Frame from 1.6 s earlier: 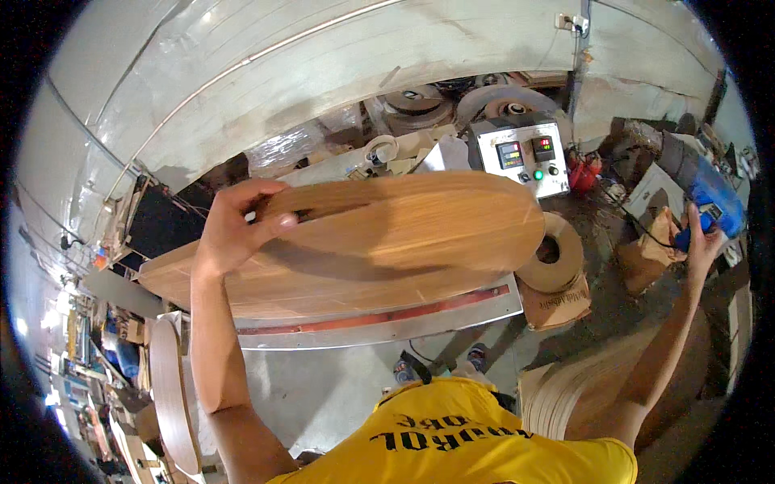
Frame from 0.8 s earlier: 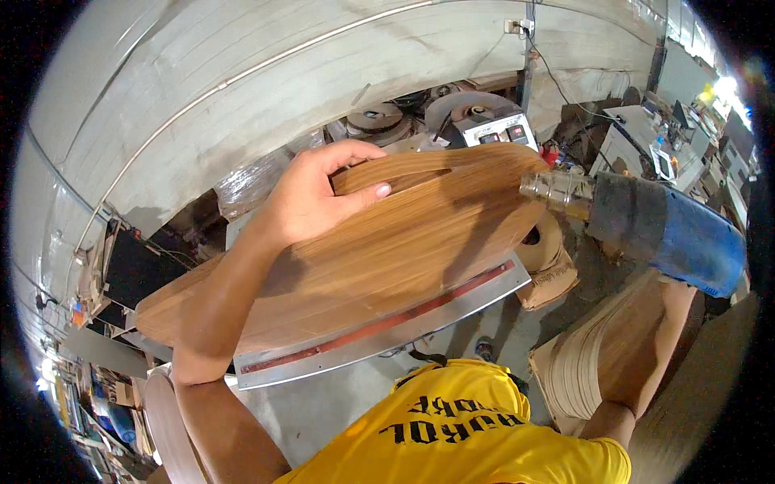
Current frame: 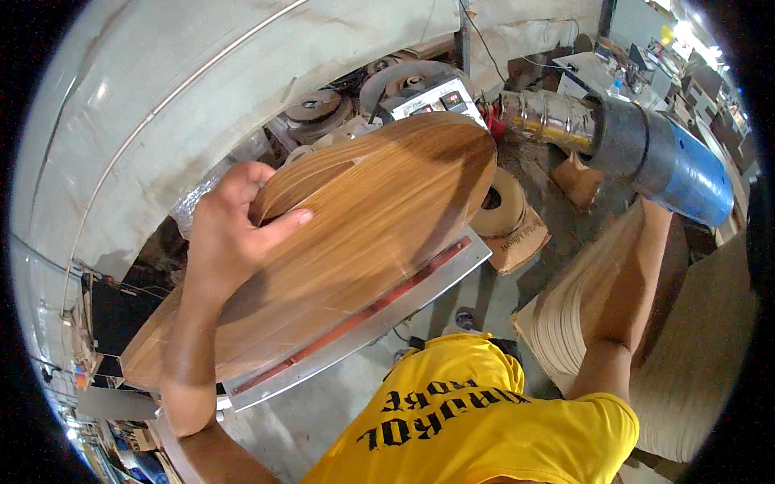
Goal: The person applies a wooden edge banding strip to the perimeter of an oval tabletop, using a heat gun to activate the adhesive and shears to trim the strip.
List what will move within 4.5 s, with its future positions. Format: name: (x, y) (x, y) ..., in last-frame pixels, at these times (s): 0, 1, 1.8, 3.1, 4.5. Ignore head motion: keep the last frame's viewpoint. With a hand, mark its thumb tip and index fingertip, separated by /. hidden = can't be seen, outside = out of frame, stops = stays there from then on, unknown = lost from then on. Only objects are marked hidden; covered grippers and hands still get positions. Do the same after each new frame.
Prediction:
oval wooden tabletop: (333, 254) (302, 257) (282, 276) (281, 270) (304, 261)
wood-grain edge banding strip: (297, 181) (303, 137) (346, 134) (333, 117) (370, 122)
blue heat gun: (648, 151) (552, 225) (500, 286) (434, 302) (446, 300)
left hand: (297, 213)/(267, 183) (318, 162)/(309, 131) (326, 149)/(333, 128) (298, 131)/(302, 107) (298, 133)/(298, 105)
right hand: (634, 131)/(646, 120) (552, 183)/(574, 156) (535, 225)/(565, 210) (510, 236)/(513, 242) (527, 236)/(536, 241)

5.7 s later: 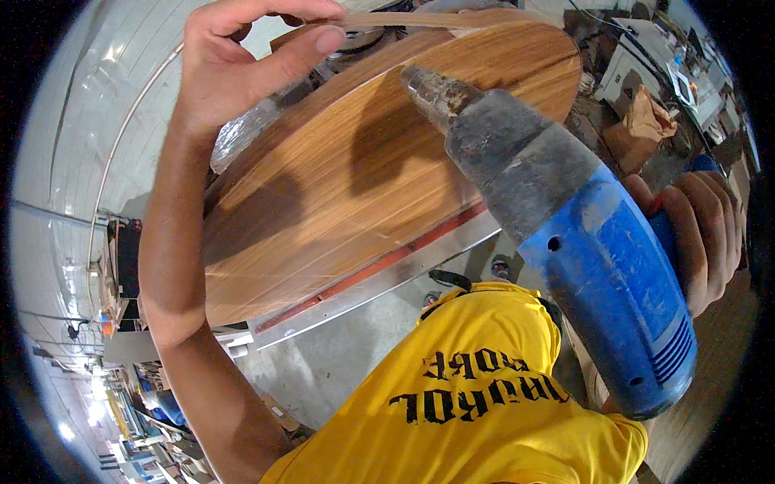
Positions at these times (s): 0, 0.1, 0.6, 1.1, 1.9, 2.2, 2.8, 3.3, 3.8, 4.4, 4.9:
oval wooden tabletop: (357, 169) (355, 170) (337, 178) (324, 183) (309, 197) (312, 195) (311, 198) (308, 199) (303, 206) (302, 213) (300, 214)
wood-grain edge banding strip: (381, 19) (382, 19) (383, 21) (385, 18) (390, 22) (386, 25) (386, 27) (396, 23) (394, 24) (366, 30) (351, 33)
blue heat gun: (569, 230) (570, 228) (548, 230) (516, 247) (522, 255) (543, 244) (644, 73) (617, 46) (600, 30) (573, 25) (565, 14)
left hand: (317, 39)/(332, 12) (315, 41)/(329, 14) (334, 48)/(331, 20) (342, 38)/(340, 17) (351, 35)/(347, 26) (347, 38)/(342, 31) (352, 52)/(340, 32) (358, 42)/(342, 29) (362, 35)/(348, 32) (350, 12)/(356, 17) (343, 2)/(358, 13)
right hand: (644, 184)/(673, 180) (640, 179)/(673, 175) (618, 178)/(652, 169) (594, 197)/(627, 174) (586, 189)/(621, 171) (608, 176)/(645, 167) (693, 117)/(718, 97) unknown

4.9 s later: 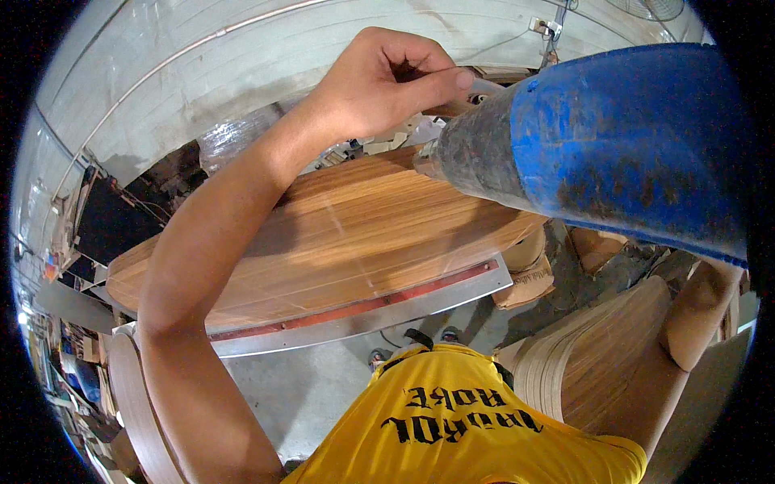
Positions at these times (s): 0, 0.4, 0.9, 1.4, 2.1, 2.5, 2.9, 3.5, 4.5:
oval wooden tabletop: (345, 242) (339, 246) (337, 246) (341, 242) (359, 237) (361, 239) (353, 243) (359, 240) (426, 229)
wood-grain edge banding strip: (448, 109) (440, 106) (438, 108) (448, 109) (447, 113) (451, 113) (446, 113) (452, 115) (416, 103)
blue heat gun: (587, 139) (577, 136) (577, 121) (611, 128) (629, 138) (631, 146) (619, 144) (625, 146) (661, 289)
left hand: (457, 82)/(457, 94) (463, 80)/(461, 89) (466, 81)/(456, 91) (455, 80)/(451, 90) (445, 80)/(442, 92) (445, 79)/(441, 91) (447, 80)/(444, 91) (446, 82)/(442, 93) (366, 61)/(350, 80)
right hand: (680, 192)/(690, 169) (678, 188)/(686, 163) (678, 188)/(684, 162) (689, 194)/(693, 167) (686, 202)/(686, 173) (684, 206)/(687, 179) (680, 202)/(684, 175) (680, 205)/(687, 181) (659, 262)/(653, 263)

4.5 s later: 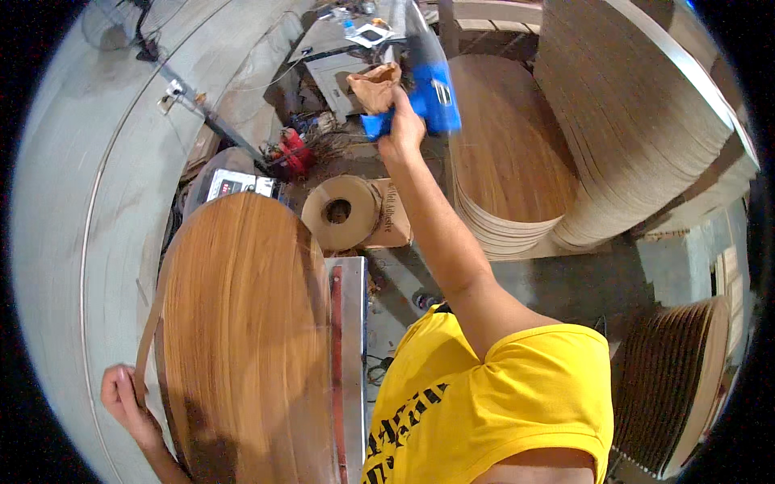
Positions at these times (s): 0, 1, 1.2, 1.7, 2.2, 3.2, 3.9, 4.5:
oval wooden tabletop: (248, 357) (244, 328) (245, 330) (277, 369) (303, 396) (294, 335) (208, 392) (226, 428)
wood-grain edge banding strip: (149, 333) (159, 338) (157, 339) hidden hidden (263, 413) (182, 366) (176, 357)
blue heat gun: (430, 91) (442, 154) (406, 159) (361, 210) (358, 214) (363, 199) stops
flat grey sanding block: hidden hidden hidden hidden hidden (266, 351) (187, 142) (214, 337)
left hand: (116, 366)/(128, 377) (170, 434)/(132, 365) (192, 443)/(141, 379) unknown
right hand: (398, 84)/(398, 91) (427, 152)/(419, 157) (391, 161)/(386, 166) (348, 213)/(348, 215) (345, 233)/(348, 238) (288, 338)/(280, 342) (209, 123)/(189, 121) (279, 343)/(220, 311)

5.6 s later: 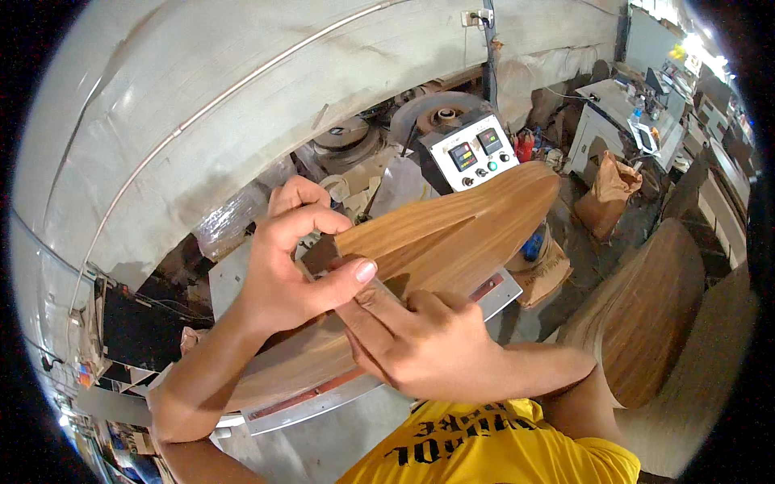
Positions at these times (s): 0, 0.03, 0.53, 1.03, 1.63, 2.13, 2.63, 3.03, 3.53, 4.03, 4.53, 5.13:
oval wooden tabletop: (406, 260) (406, 262) (379, 304) (397, 276) (453, 265) (461, 266) (413, 294) (456, 259) (477, 255) (430, 250) (413, 250) (397, 251)
wood-grain edge banding strip: (394, 227) (394, 230) (399, 245) (395, 229) (388, 258) (379, 272) (382, 262) (375, 233) (408, 228) (399, 209) (398, 180) (394, 183)
flat grey sanding block: (351, 276) (354, 278) (399, 230) (435, 204) (416, 292) (459, 276) (486, 257) (434, 270) (434, 267) (383, 264) (368, 252) (353, 266)
left hand: (365, 272)/(344, 234) (366, 275)/(344, 236) (370, 298)/(351, 251) (370, 289)/(363, 219) (378, 354)/(365, 246) (370, 327)/(369, 227) (373, 325)/(381, 234) (361, 309)/(359, 216) (389, 296)/(351, 203) (362, 254)/(345, 213) (350, 216)/(342, 182) (339, 224)/(341, 182)
right hand: (376, 338)/(365, 294) (380, 338)/(368, 294) (430, 323)/(403, 270) (463, 285)/(448, 232) (421, 344)/(398, 299) (458, 319)/(437, 281) (481, 303)/(466, 263) (436, 331)/(419, 281) (429, 328)/(419, 277) (395, 337)/(374, 285) (383, 326)/(367, 277) (358, 330)/(341, 281)

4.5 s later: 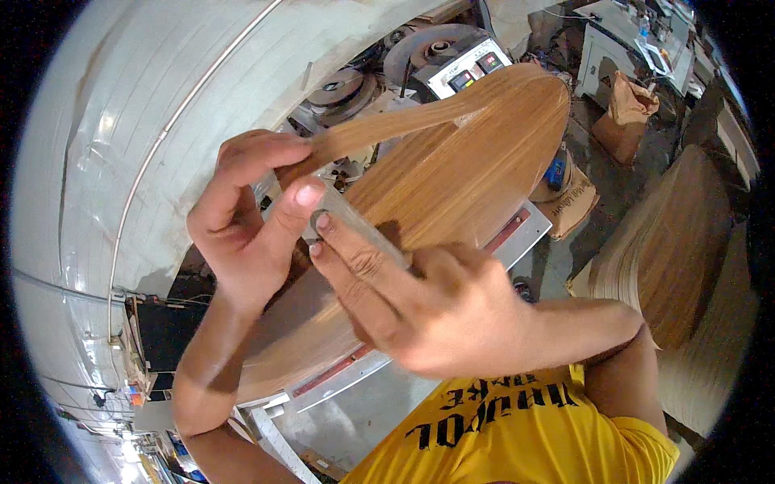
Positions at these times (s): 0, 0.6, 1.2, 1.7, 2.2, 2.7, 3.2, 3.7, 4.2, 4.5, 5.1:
oval wooden tabletop: (406, 212) (383, 218) (414, 178) (387, 226) (403, 226) (475, 188) (434, 207) (435, 236) (470, 250) (469, 232) (452, 177)
wood-grain edge banding strip: (369, 129) (362, 134) (356, 152) (368, 158) (376, 149) (358, 162) (323, 152) (350, 238) (435, 328) (432, 303) (399, 194)
flat grey sanding block: (351, 224) (337, 242) (376, 188) (438, 151) (472, 143) (468, 189) (643, 261) (657, 279) hidden hidden hidden
shears: hidden hidden hidden hidden hidden hidden hidden (434, 187) (434, 187) (423, 194) (432, 134)
left hand: (320, 187)/(300, 149) (305, 200)/(300, 149) (306, 233)/(281, 176) (309, 256)/(277, 184) (320, 246)/(294, 183) (326, 266)/(281, 174) (310, 242)/(248, 143) (304, 299)/(251, 263) (338, 327)/(300, 283) (335, 316)/(312, 273) (386, 236)/(353, 174)
right hand: (388, 305)/(358, 252) (362, 313)/(331, 262) (424, 253)/(375, 214) (462, 226)/(424, 181) (478, 225)/(450, 167) (456, 290)/(439, 246) (636, 271)/(643, 262) (633, 239)/(640, 225) (452, 141)/(444, 141) (446, 200)/(432, 189) (451, 133)/(437, 121)

